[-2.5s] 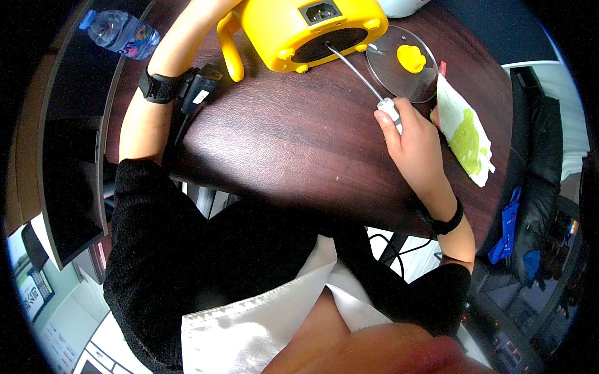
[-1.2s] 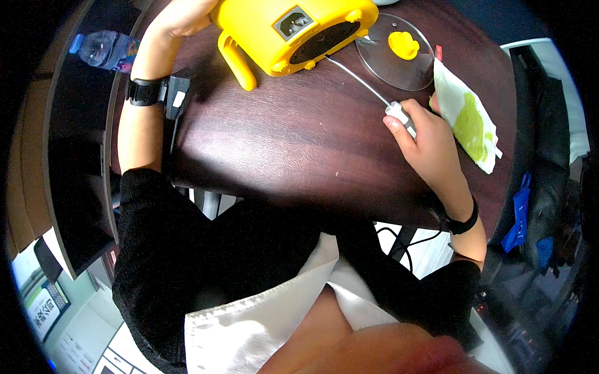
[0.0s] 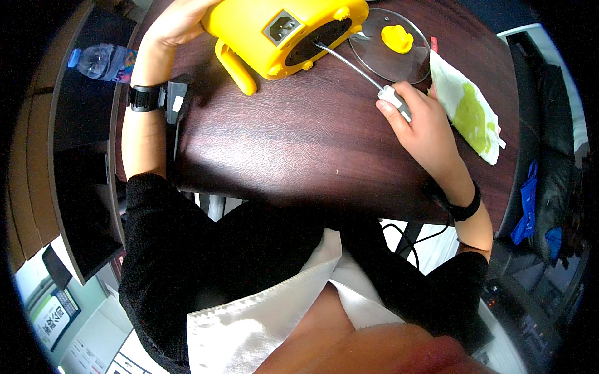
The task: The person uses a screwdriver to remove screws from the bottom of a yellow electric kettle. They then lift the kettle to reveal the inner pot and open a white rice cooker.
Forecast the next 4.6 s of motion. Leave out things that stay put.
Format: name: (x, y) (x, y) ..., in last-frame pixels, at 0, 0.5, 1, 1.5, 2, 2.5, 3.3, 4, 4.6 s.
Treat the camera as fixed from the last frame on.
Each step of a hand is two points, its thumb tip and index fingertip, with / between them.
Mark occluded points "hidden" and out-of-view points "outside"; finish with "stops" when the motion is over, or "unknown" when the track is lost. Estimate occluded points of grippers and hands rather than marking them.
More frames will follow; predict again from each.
gray and white screwdriver: (382, 90) (382, 89) (374, 100) (375, 108) (393, 87) (392, 85) (371, 100) (385, 93) (384, 90)
right hand: (379, 106)/(392, 94) (379, 105)/(392, 95) (378, 103)/(373, 122) (373, 119)/(380, 118) (390, 103)/(407, 87) (390, 101)/(406, 83) (383, 97)/(365, 122) (381, 106)/(393, 99) (383, 103)/(392, 95)

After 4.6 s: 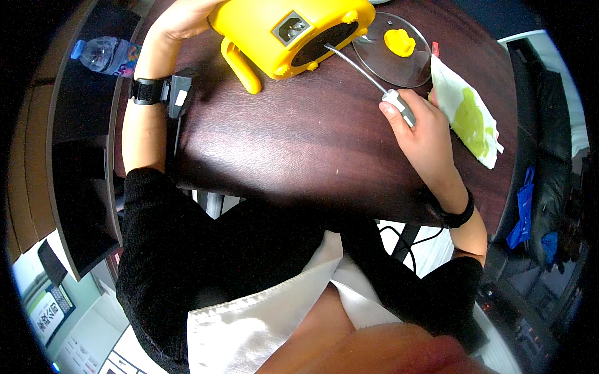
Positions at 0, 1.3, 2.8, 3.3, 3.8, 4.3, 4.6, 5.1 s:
yellow electric kettle: (290, 30) (290, 30) (290, 29) (290, 28) (289, 29) (291, 29) (282, 23) (274, 17)
gray and white screwdriver: (386, 93) (389, 88) (384, 92) (376, 98) (386, 94) (386, 91) (381, 92) (371, 99)
right hand: (384, 105)/(393, 97) (386, 103)/(403, 93) (382, 103)/(393, 101) (389, 94)/(373, 121) (387, 106)/(394, 101) (383, 106)/(397, 97) (375, 105)/(394, 102) (379, 100)/(370, 128)

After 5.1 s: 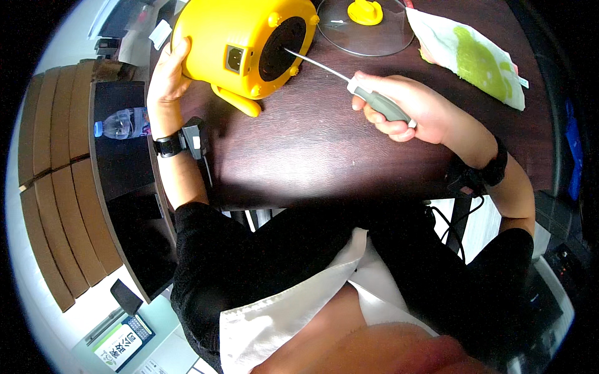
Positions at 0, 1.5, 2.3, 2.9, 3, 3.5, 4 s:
left hand: (181, 43)/(201, 27) (179, 46)/(199, 28) (185, 40)/(208, 29) (191, 34)/(221, 13) (185, 38)/(219, 15) (184, 36)/(220, 15) (184, 34)/(219, 7)
right hand: (359, 80)/(363, 111) (356, 81)/(365, 103) (387, 85)/(374, 85) (401, 93)/(386, 92) (396, 102)/(388, 94) (404, 91)/(379, 104) (409, 91)/(383, 103)

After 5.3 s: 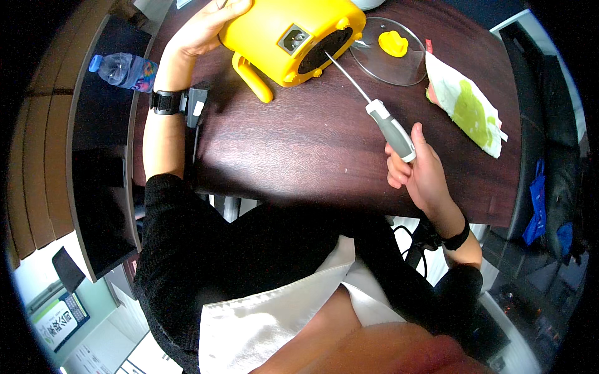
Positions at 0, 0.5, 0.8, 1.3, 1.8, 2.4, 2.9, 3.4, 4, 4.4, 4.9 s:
yellow electric kettle: (291, 36) (291, 36) (291, 36) (291, 36) (291, 36) (292, 37) (289, 37) (272, 33) (268, 37) (268, 34) (280, 38)
gray and white screwdriver: (371, 103) (372, 102) (375, 101) (377, 98) (376, 97) (370, 105) (368, 111) (378, 92) (374, 88) (372, 83) (382, 85)
left hand: outside outside outside outside outside outside (234, 4)/(254, 3) (204, 0)/outside (187, 5)/(214, 0) (189, 4)/outside outside
right hand: (416, 125)/(387, 148) (418, 129)/(388, 145) (412, 136)/(393, 148) (425, 128)/(390, 149) (427, 128)/(395, 152) (424, 127)/(398, 150) (386, 144)/(382, 146) (402, 135)/(406, 117) (400, 134)/(411, 103) (403, 132)/(407, 97) (410, 134)/(415, 96)

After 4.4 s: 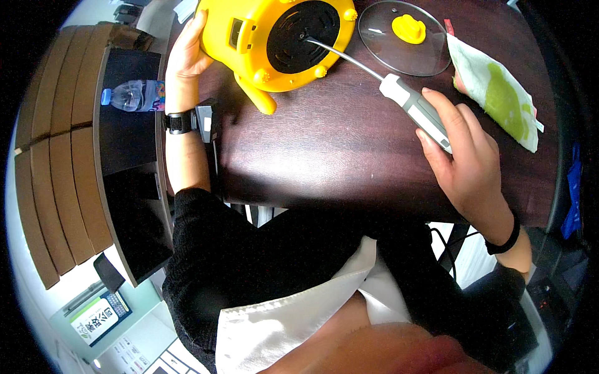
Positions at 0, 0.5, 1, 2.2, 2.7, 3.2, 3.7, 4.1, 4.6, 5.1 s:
yellow electric kettle: (275, 36) (282, 41) (287, 32) (293, 33) (295, 33) (294, 36) (294, 35) (291, 31) (297, 36) (296, 37)
gray and white screwdriver: (385, 80) (395, 82) (417, 74) (405, 50) (407, 55) (411, 58) (406, 59) (412, 53) (410, 54) (397, 57)
left hand: (184, 22)/(208, 11) (194, 7)/outside (213, 5)/outside (220, 4)/outside stops
right hand: (426, 133)/(426, 93) (434, 137)/(434, 92) (471, 135)/(461, 83) (470, 114)/(452, 51) (472, 121)/(455, 57) (478, 129)/(460, 59) (472, 135)/(458, 63) (468, 127)/(477, 72) (485, 128)/(506, 81) (460, 156)/(486, 90)

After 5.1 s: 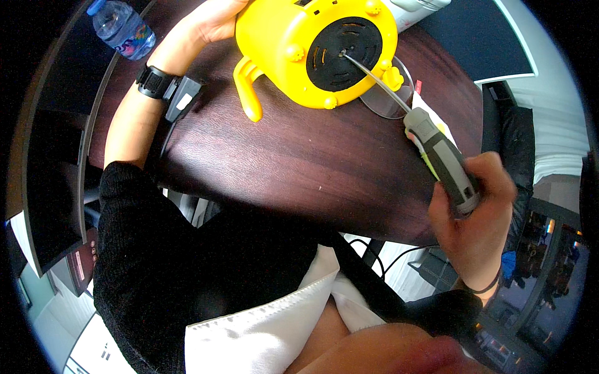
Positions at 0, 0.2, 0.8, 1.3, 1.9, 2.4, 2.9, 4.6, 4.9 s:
gray and white screwdriver: (412, 113) (410, 109) (413, 102) (418, 103) (413, 101) (414, 102) (411, 102) (416, 103) (421, 94)
right hand: (427, 185)/(460, 155) (428, 185)/(463, 160) (430, 178)/(474, 164) (428, 189)/(476, 144) (450, 172)/(467, 146) (452, 176)/(468, 146) (430, 191)/(471, 153) (431, 178)/(484, 148) (442, 162)/(497, 126)

